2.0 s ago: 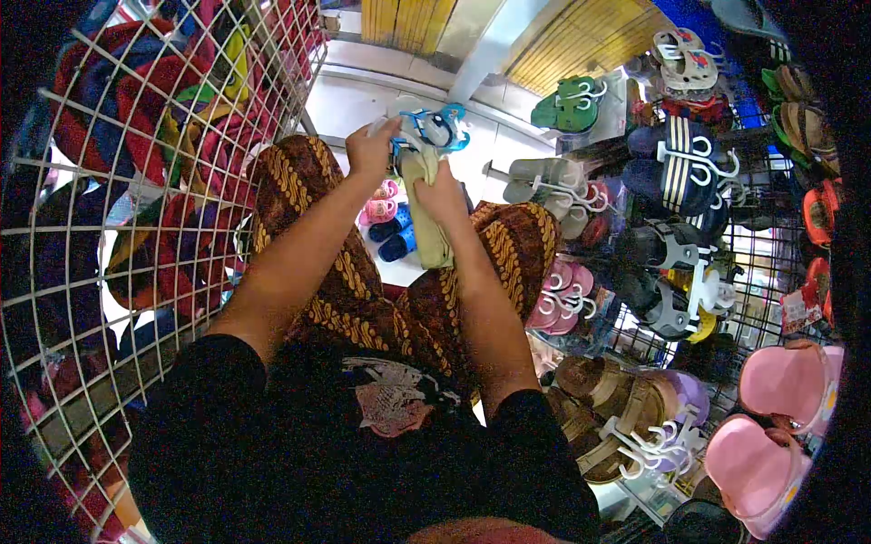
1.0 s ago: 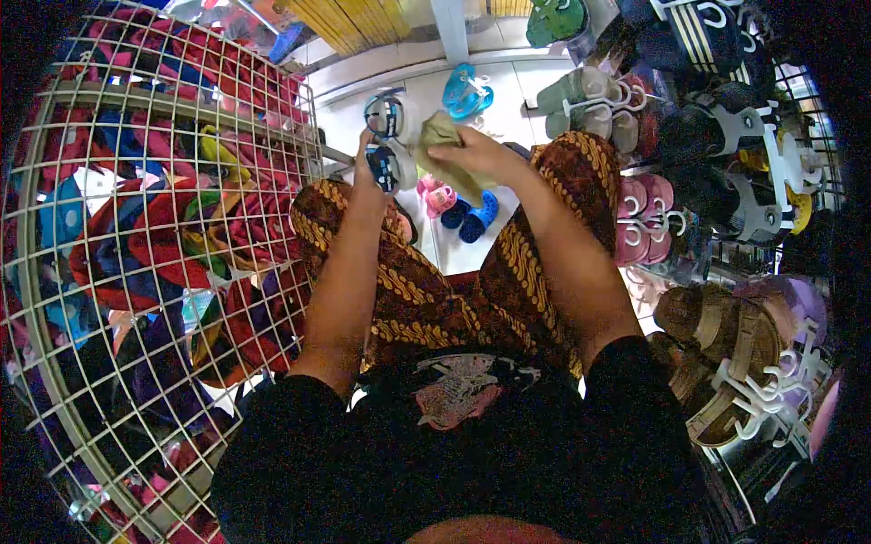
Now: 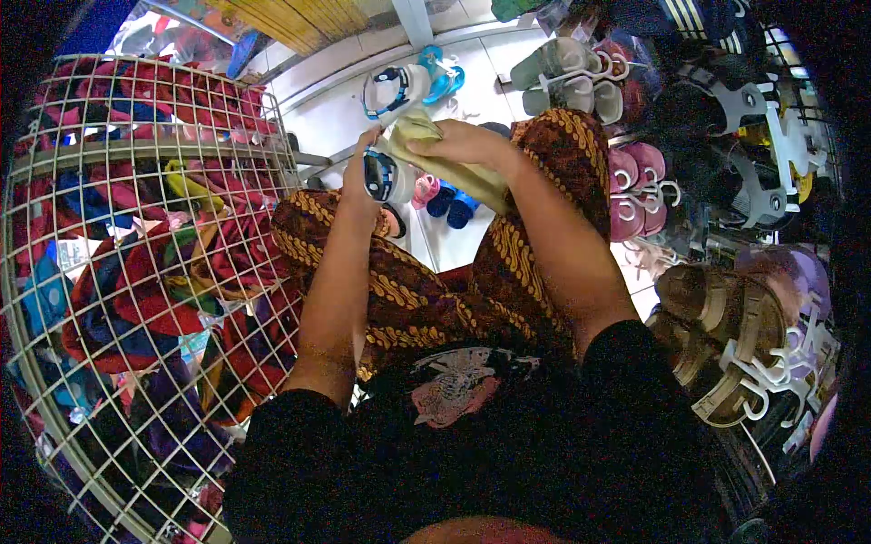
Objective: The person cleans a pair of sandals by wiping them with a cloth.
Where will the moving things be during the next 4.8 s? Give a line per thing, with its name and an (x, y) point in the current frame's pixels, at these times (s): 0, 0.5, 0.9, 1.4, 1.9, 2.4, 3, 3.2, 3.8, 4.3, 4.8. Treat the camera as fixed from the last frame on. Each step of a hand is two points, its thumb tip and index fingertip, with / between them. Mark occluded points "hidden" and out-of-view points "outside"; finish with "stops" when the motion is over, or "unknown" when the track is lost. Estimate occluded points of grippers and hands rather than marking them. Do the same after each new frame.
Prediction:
pair of gray sandals with blue straps: (392, 133) (393, 129) (393, 128) (398, 131) (400, 143) (402, 153) (395, 139) stops
pale yellow-green cloth: (438, 155) (432, 152) (430, 148) (417, 121) (444, 125) (434, 135) (409, 130) (407, 126) (409, 126) (416, 132) (427, 105)
right hand: (409, 151)/(416, 153) (404, 147)/(412, 142) (405, 145)/(413, 145) (413, 133)/(427, 114) (433, 98)/(430, 95) (418, 111)/(421, 103) (407, 138)/(413, 118) (405, 138)/(411, 117) (404, 134)/(416, 115) (404, 142)/(410, 117) (413, 116)/(428, 101)

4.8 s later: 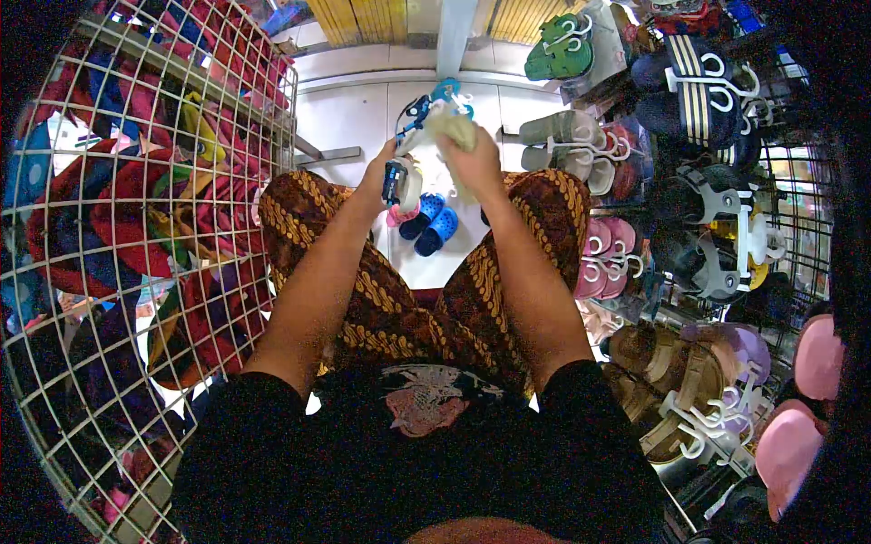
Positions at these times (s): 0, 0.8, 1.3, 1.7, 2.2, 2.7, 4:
pale yellow-green cloth: (452, 133) (457, 130) (440, 136) (461, 128) (457, 139) (450, 145) (459, 150)

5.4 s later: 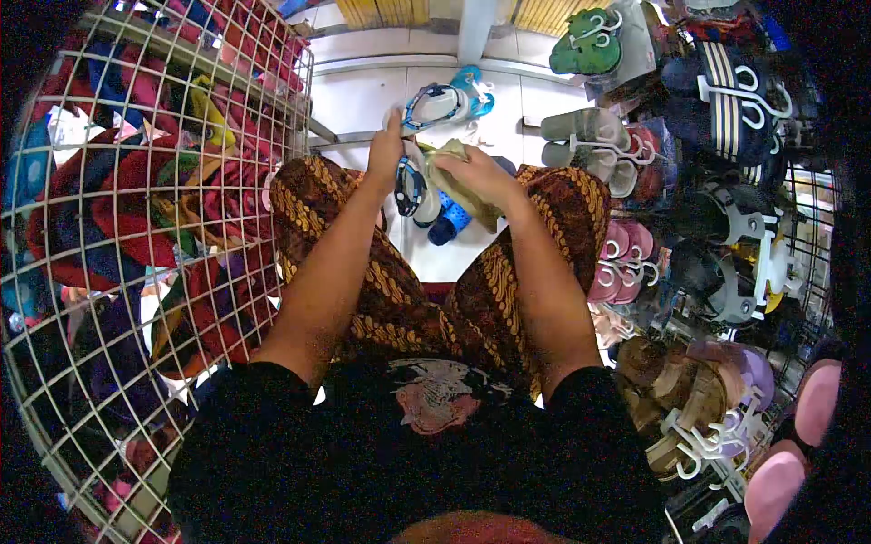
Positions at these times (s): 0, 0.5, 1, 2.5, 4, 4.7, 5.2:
pair of gray sandals with blue straps: (423, 150) (420, 147) (425, 165) (427, 172) (431, 170) (433, 149) (438, 152)
pale yellow-green cloth: (459, 178) (491, 170) (507, 169) (490, 190) (493, 181) (500, 185) (492, 185)
left hand: (398, 107)/(413, 137) (404, 132)/(404, 105) (415, 120)/(410, 145) (428, 137)/(404, 154) (438, 143)/(423, 145) (420, 120)/(417, 121) (426, 129)/(420, 137)
right hand: (437, 162)/(437, 162) (506, 111)/(493, 130) (512, 110)/(502, 119) (471, 150)/(467, 145) (477, 133)/(479, 131) (478, 132)/(478, 125) (465, 142)/(468, 123)

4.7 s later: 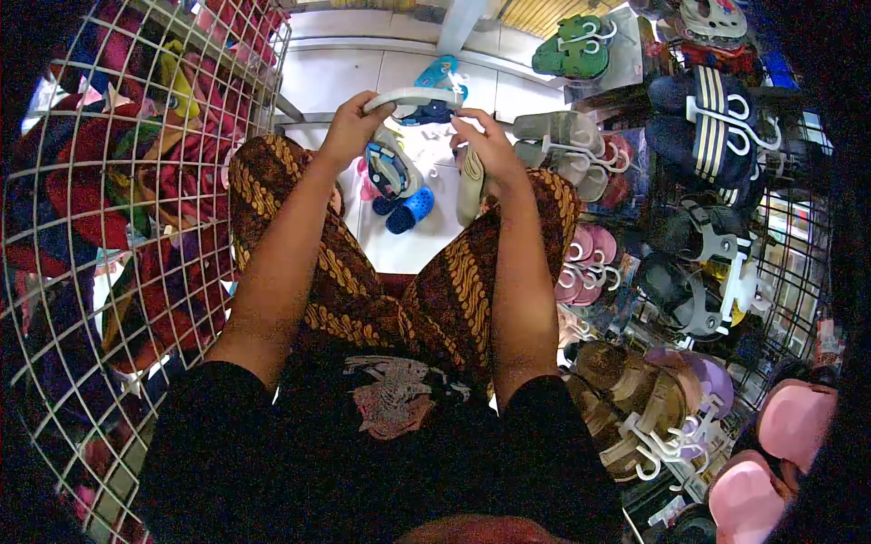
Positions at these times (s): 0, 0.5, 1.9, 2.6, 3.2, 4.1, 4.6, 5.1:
pair of gray sandals with blue straps: (404, 136) (409, 140) (417, 143) (423, 157) (407, 186) (404, 186) (410, 177) (411, 174)
pale yellow-green cloth: (470, 180) (462, 178) (439, 168) (436, 180) (439, 199) stops
left hand: (394, 105)/(391, 106) (399, 115)/(392, 122) (423, 139)/(411, 111) (429, 143)/(422, 131) (415, 154)/(431, 131) (410, 140)/(403, 136) (416, 138)/(406, 134) (412, 133)/(413, 124)
right hand: (453, 123)/(454, 116) (440, 132)/(444, 113) (432, 122)/(447, 112) (429, 133)/(448, 117) (420, 148)/(434, 138) (409, 162)/(417, 158) (412, 153)/(417, 152) (414, 147)/(420, 148)

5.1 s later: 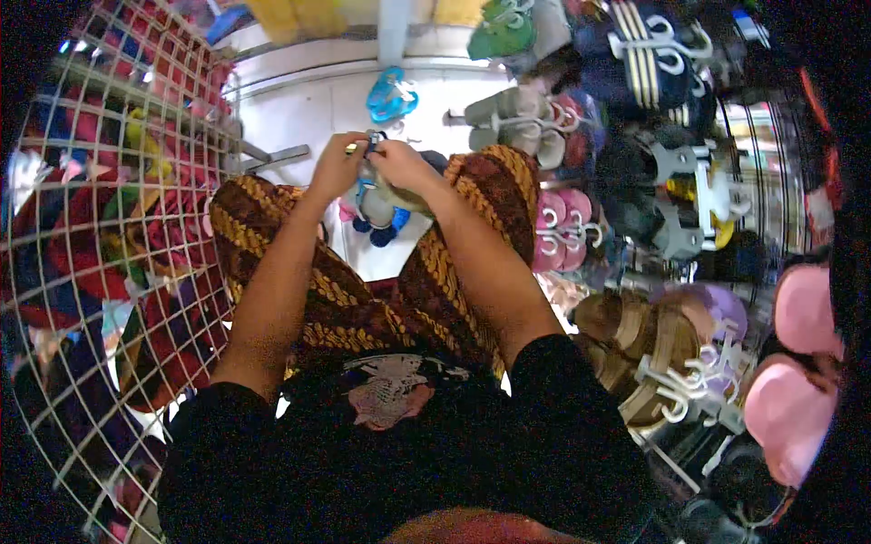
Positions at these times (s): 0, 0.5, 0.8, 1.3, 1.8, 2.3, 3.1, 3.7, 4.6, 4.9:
pair of gray sandals with blue straps: (373, 182) (372, 163) (376, 160) (379, 160) (369, 150) (364, 143) (350, 132) (347, 134) (301, 131) (291, 128)
pale yellow-green cloth: (406, 197) (404, 195) (407, 192) (410, 192) (405, 188) (407, 179) (415, 175) (388, 207) (367, 238) (355, 192)
left hand: (364, 145)/(364, 136) (356, 135)/(355, 129) (356, 133)/(356, 132) (360, 135)/(356, 138) (362, 132)/(368, 117) (346, 123)/(363, 113) (319, 114)/(355, 105) (322, 119)/(357, 108) (258, 123)/(296, 104) (253, 121)/(284, 106)
right hand: (369, 157)/(376, 157) (373, 151)/(381, 151) (382, 143)/(392, 147) (384, 138)/(396, 140) (386, 128)/(385, 135) (382, 122)/(386, 135) (441, 91)/(427, 109) (411, 115)/(380, 146) (342, 187)/(333, 213) (350, 203)/(354, 201)

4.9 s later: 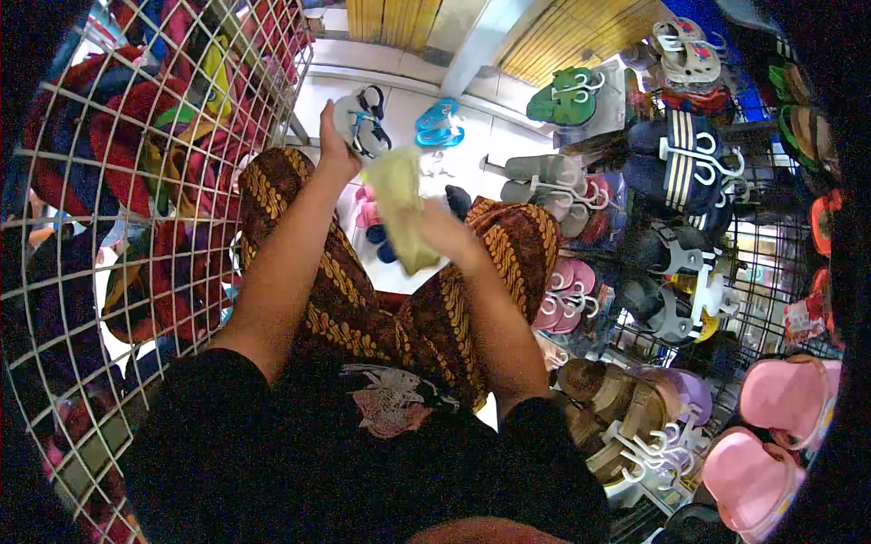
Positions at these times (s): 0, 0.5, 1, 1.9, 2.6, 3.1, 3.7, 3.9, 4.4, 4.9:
pair of gray sandals with blue straps: (361, 122) (390, 133) (401, 180) (406, 171) (406, 138) (411, 140) (422, 158) (424, 159) (414, 171) (417, 174)
pale yellow-green cloth: (400, 204) (416, 167) (431, 166) (459, 149) (426, 160) (472, 154) (459, 143) (470, 143) (469, 161) (475, 170)
left hand: (330, 101)/(361, 99) (370, 112)/(388, 117) (404, 146)/(422, 159) (399, 146)/(418, 160) (412, 169)/(408, 141) (408, 167)/(412, 140) (419, 181)/(429, 157) (419, 182)/(428, 157) (410, 172)/(424, 154) (403, 156)/(423, 150)
right hand: (395, 212)/(394, 212) (416, 185)/(434, 182) (442, 179)/(461, 182) (455, 160)/(474, 168) (428, 173)/(444, 170) (465, 151)/(472, 164) (458, 158)/(471, 155) (464, 158)/(475, 158) (469, 156)/(471, 159) (479, 155)/(478, 159)

